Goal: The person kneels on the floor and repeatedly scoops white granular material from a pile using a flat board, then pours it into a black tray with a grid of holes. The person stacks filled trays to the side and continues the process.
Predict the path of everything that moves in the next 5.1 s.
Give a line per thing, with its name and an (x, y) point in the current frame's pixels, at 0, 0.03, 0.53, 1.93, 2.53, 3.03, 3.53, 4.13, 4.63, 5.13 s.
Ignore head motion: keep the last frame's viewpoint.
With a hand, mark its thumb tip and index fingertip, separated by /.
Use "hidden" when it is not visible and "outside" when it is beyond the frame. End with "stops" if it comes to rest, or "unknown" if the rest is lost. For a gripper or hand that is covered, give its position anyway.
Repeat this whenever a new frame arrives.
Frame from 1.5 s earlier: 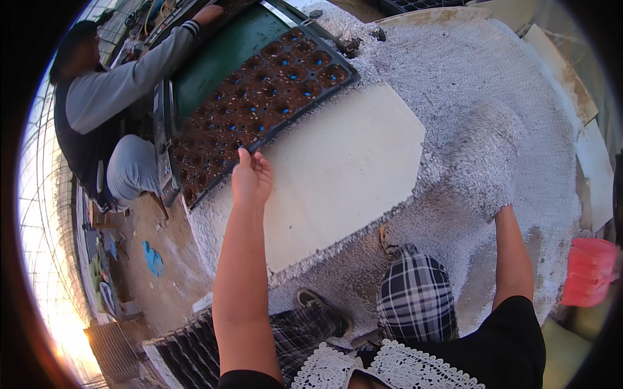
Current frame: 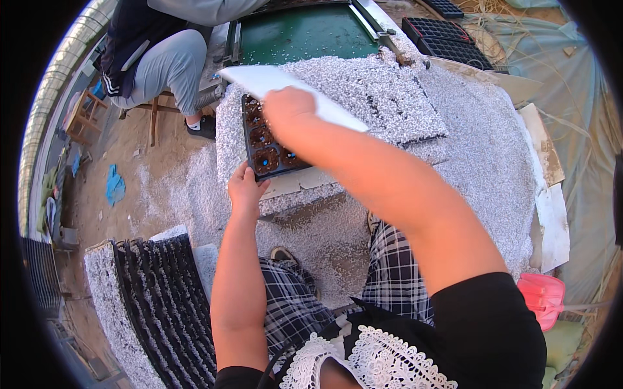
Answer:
flat white board: (292, 94) (280, 99) (264, 110) (361, 103) (441, 115) (446, 81) (101, 162) (267, 106) (469, 123) (437, 114)
black seedling tray: (346, 119) (350, 116) (367, 106) (304, 134) (327, 128) (288, 128) (99, 308) (114, 309) (106, 328) (97, 321)
left hand: (249, 168)/(252, 163) (251, 166)/(254, 162) (235, 169)/(242, 166) (233, 139)/(226, 137) (237, 132)/(241, 139) (167, 130)/(163, 140) (103, 378)/(109, 376) outside/(139, 378) outside/(129, 378) outside
right hand: (281, 108)/(283, 108) (260, 112)/(264, 115) (283, 119)/(288, 103) (376, 99)/(375, 102) (454, 124)/(445, 126) (464, 86)/(451, 85) (99, 142)/(108, 135) (282, 99)/(283, 87) (481, 113)/(477, 109) (453, 106)/(453, 97)

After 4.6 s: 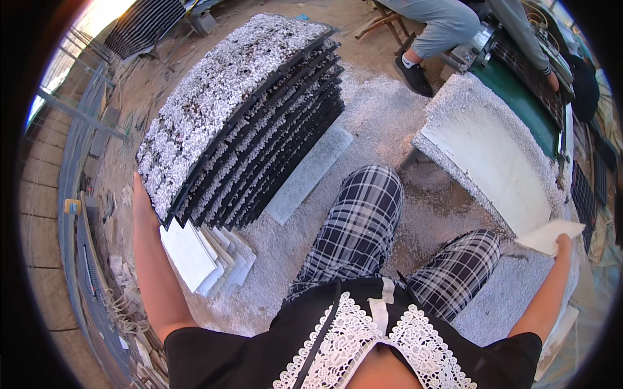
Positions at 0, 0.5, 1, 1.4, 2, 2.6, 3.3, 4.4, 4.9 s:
flat white board: (548, 236) (537, 207) (538, 214) (536, 210) (529, 287) (461, 321) hidden (557, 237) (586, 214)
black seedling tray: (219, 102) (192, 66) stops
black seedling tray: (526, 72) (526, 72) (526, 72) (526, 72) (526, 72) (526, 72) (540, 105) (515, 167) (507, 170)
left hand: (140, 172)/(158, 163) (121, 179)/(132, 178) (307, 168)/(311, 145) (315, 145)/(299, 128) (454, 159)/(450, 163) (503, 103)/(501, 105) (514, 85)/(515, 92) (494, 190)/(490, 190) (445, 130)/(439, 122)
right hand: (560, 236)/(559, 232) (550, 210)/(554, 206) (543, 226)/(549, 220) (542, 219)/(545, 218) (525, 307)/(523, 307) (461, 325)/(446, 330) (491, 296)/(479, 299) (569, 254)/(571, 257) (593, 225)/(596, 230)

